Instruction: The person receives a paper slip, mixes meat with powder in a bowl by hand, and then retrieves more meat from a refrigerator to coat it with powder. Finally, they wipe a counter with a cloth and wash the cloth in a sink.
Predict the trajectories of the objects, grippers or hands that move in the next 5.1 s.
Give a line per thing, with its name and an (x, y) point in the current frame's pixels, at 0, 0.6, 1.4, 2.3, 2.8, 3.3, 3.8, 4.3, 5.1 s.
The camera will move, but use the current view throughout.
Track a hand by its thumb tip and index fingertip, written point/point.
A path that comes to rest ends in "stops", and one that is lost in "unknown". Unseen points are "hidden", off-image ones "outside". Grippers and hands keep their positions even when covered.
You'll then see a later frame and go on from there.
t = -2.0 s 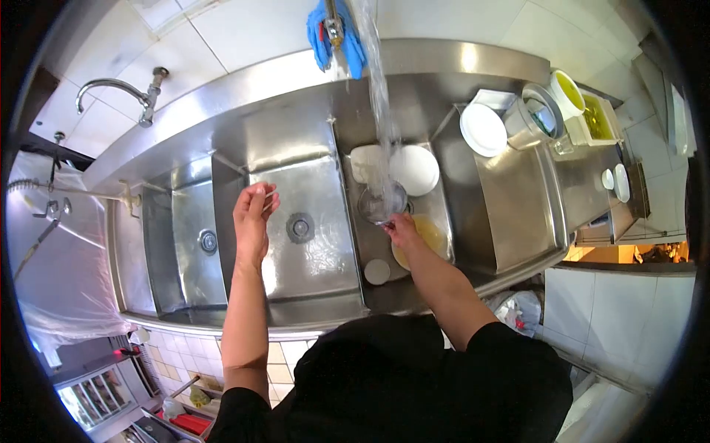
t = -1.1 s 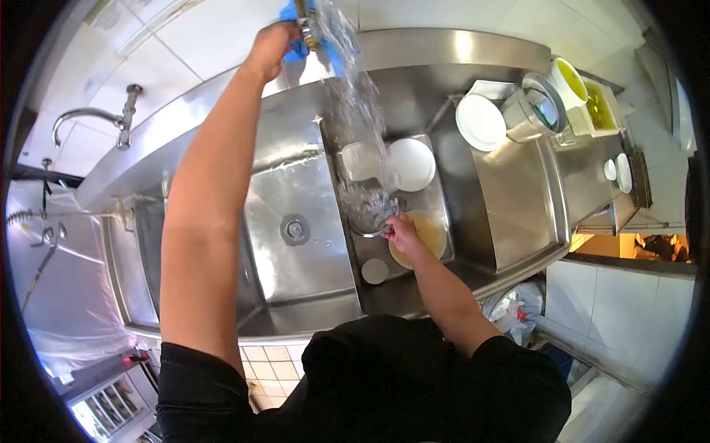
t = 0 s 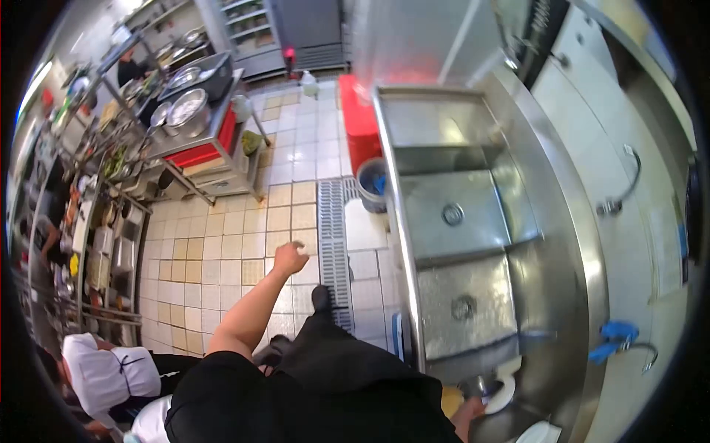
small steel bowl: (481, 389) (432, 147) (328, 67) (261, 30) (278, 24) (229, 44) (198, 44) (214, 33) (238, 35)
glass refrigerator door: (251, 28) (251, 28) (251, 28) (251, 28) (251, 28) outside (252, 5) (271, 4) (271, 4)
left hand: (307, 257)/(302, 248) (241, 186)/(237, 180) (234, 81)/(233, 85) (237, 27)/(238, 29) (212, 12)/(216, 13) (207, 5)/(212, 7) (202, 9)/(209, 10) (209, 35)/(209, 36) (232, 37)/(230, 37)
right hand: (484, 393)/(483, 399) (435, 170)/(439, 171) (332, 67)/(332, 68) (269, 29)/(269, 31) (280, 24)/(281, 24) (235, 42)/(235, 44) (202, 42)/(202, 44) (216, 33)/(216, 34) (245, 21)/(248, 19)

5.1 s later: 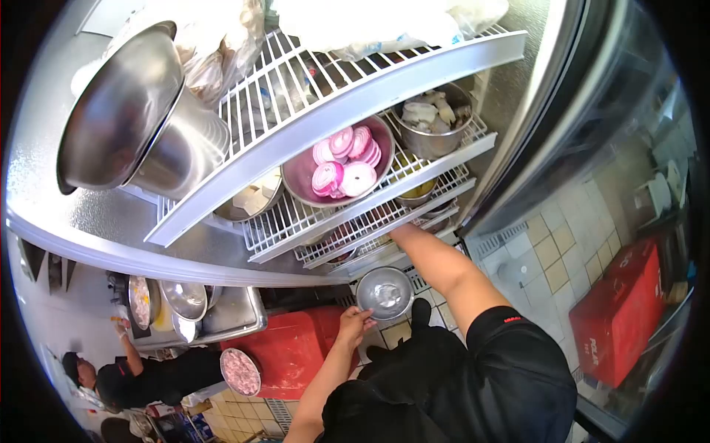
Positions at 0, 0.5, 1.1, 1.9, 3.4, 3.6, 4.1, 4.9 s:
small steel bowl: (385, 293) (390, 272) (392, 266) (384, 260) (382, 265) (382, 262) (383, 261) (386, 275)
left hand: (369, 310)/(362, 314) (378, 290)/(371, 295) (380, 281)/(372, 286) (377, 274)/(368, 280) (369, 283)/(366, 282) (368, 279)/(366, 277) (369, 277)/(367, 275) (371, 290)/(368, 288)
right hand: (357, 211)/(355, 193) (357, 212)/(355, 196) (362, 214)/(359, 198) (371, 228)/(370, 214) (365, 217)/(364, 204) (369, 214)/(368, 201) (375, 218)/(376, 206) (399, 261)/(400, 243)

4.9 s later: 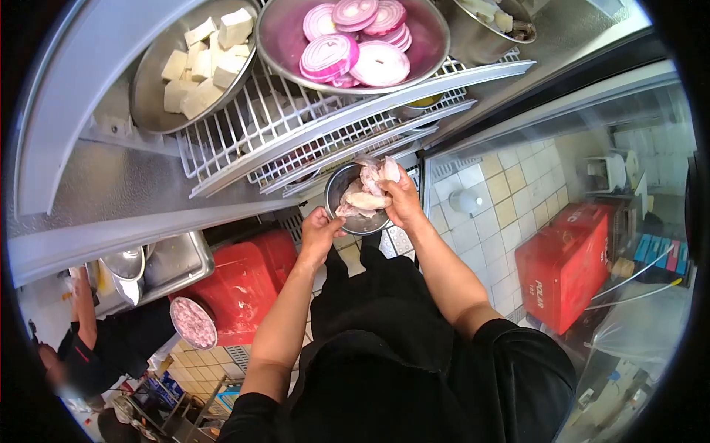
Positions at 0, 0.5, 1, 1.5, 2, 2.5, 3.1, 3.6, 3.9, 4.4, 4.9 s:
small steel bowl: (359, 199) (354, 204) (354, 208) (390, 262) (425, 384) (476, 422) (525, 345) (585, 310) (604, 327) (589, 357) (560, 397)
raw chicken pieces: (355, 202) (352, 208) (351, 215) (383, 266) (418, 384) (473, 421) (523, 346) (584, 310) (603, 327) (590, 356) (559, 398)
raw chicken wing: (379, 175) (375, 182) (358, 199) (407, 263) (439, 398) (477, 430) (549, 368) (598, 339) (606, 362) (599, 368) hidden
left hand: (341, 218)/(338, 215) (335, 222)/(331, 221) (335, 227)/(328, 227) (363, 269)/(356, 267) (404, 379)/(401, 378) (468, 417)/(468, 415) (514, 346)/(516, 344) (578, 312)/(579, 311) (600, 327)/(601, 324) (591, 350)/(592, 348) (567, 389)/(568, 389)
right hand: (380, 183)/(380, 161) (389, 192)/(380, 175) (374, 212)/(362, 184) (406, 279)/(410, 252) (432, 407)/(445, 399) (471, 433)/(480, 431) (548, 374)/(556, 367) (598, 347)/(602, 340) (604, 368)/(607, 365) (596, 372)/(599, 371) (556, 425)/(554, 426)

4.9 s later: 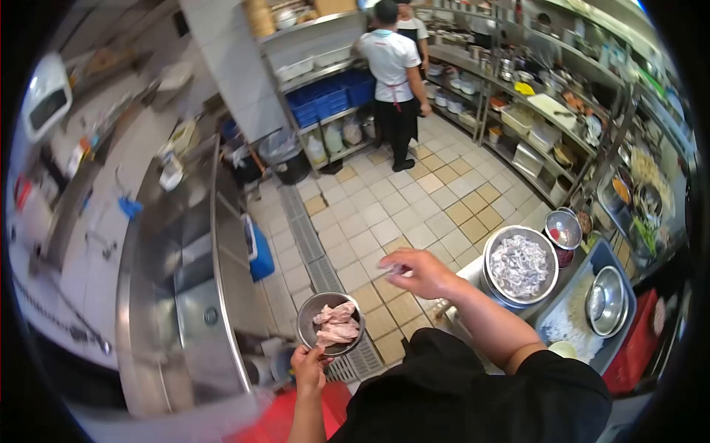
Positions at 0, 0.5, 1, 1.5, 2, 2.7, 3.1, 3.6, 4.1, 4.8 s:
small steel bowl: (331, 324) (369, 183) (406, 116) (455, 95) (474, 87) (490, 78) (476, 78) (481, 104) (509, 133) (516, 107)
raw chicken pieces: (335, 323) (371, 183) (408, 116) (456, 95) (475, 87) (491, 79) (477, 78) (482, 104) (510, 133) (515, 107)
left hand: (320, 347)/(316, 347) (357, 196)/(353, 197) (396, 122)/(396, 121) (445, 97)/(443, 97) (466, 87)/(465, 86) (482, 76)/(482, 76) (470, 75)/(470, 75) (476, 100)/(475, 100) (504, 132)/(503, 132) (511, 108)/(510, 107)
right hand: (388, 282)/(382, 268) (389, 174)/(386, 174) (470, 128)/(472, 128) (527, 147)/(529, 146) (516, 92)/(518, 90) (541, 113)/(542, 113) (540, 132)/(540, 134) (539, 140)/(542, 142) (535, 143)/(538, 143) (520, 100)/(519, 100)

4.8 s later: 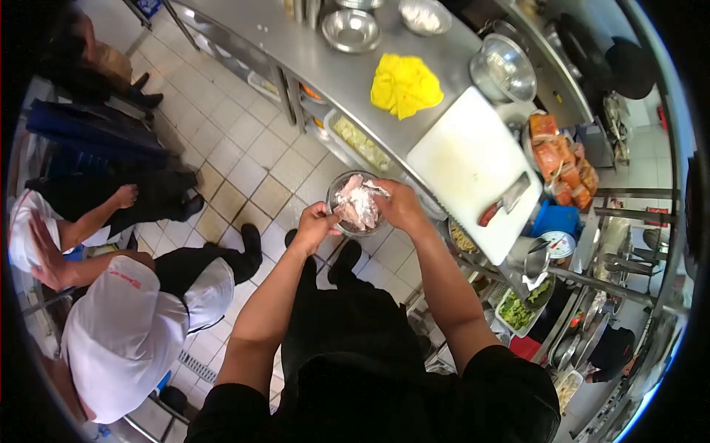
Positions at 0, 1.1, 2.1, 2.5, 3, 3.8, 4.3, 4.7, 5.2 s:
small steel bowl: (357, 204) (336, 153) (315, 165) (305, 156) (268, 178) (330, 106) (448, 55) (449, 49) (449, 49)
raw chicken pieces: (356, 203) (328, 151) (301, 161) (294, 159) (263, 180) (328, 113) (444, 57) (446, 51) (446, 51)
yellow cloth: (406, 85) (406, 85) (406, 85) (406, 85) (406, 85) (406, 85) (406, 85) (406, 85) (361, 93)
left hand: (340, 214)/(334, 216) (308, 163)/(294, 162) (286, 174)/(268, 174) (277, 170)/(260, 172) (248, 191)/(233, 193) (296, 122)/(283, 123) (433, 57)/(423, 54) (432, 65)/(423, 51) (366, 105)/(374, 84)
right hand: (375, 199)/(373, 184) (337, 184)/(326, 128) (302, 192)/(299, 136) (308, 185)/(297, 135) (266, 192)/(260, 156) (422, 90)/(412, 79) (522, 73)/(523, 65) (512, 92)/(506, 89) (492, 76)/(482, 72)

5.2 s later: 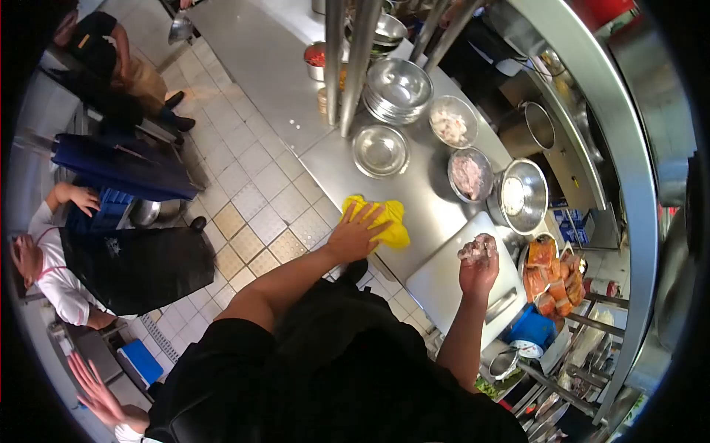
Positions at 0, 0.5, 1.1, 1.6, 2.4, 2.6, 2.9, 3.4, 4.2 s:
yellow cloth: (378, 220) (285, 108) (256, 78) (383, 262) (304, 129) (261, 75) (214, 45) (204, 91) (292, 233)
left hand: (380, 241)/(390, 221) (279, 113)/(285, 99) (256, 87)/(259, 73) (380, 251)/(388, 255) (302, 132)/(300, 121) (258, 75)/(257, 67) (212, 43)/(210, 38) (206, 92)/(209, 89) (307, 237)/(300, 247)
right hand: (492, 247)/(485, 238) (429, 235)/(426, 227) (415, 274)/(420, 263) (465, 360)/(470, 349) (459, 292)/(459, 281) (415, 233)/(417, 228) (400, 270)/(392, 270) (338, 294)/(341, 285) outside

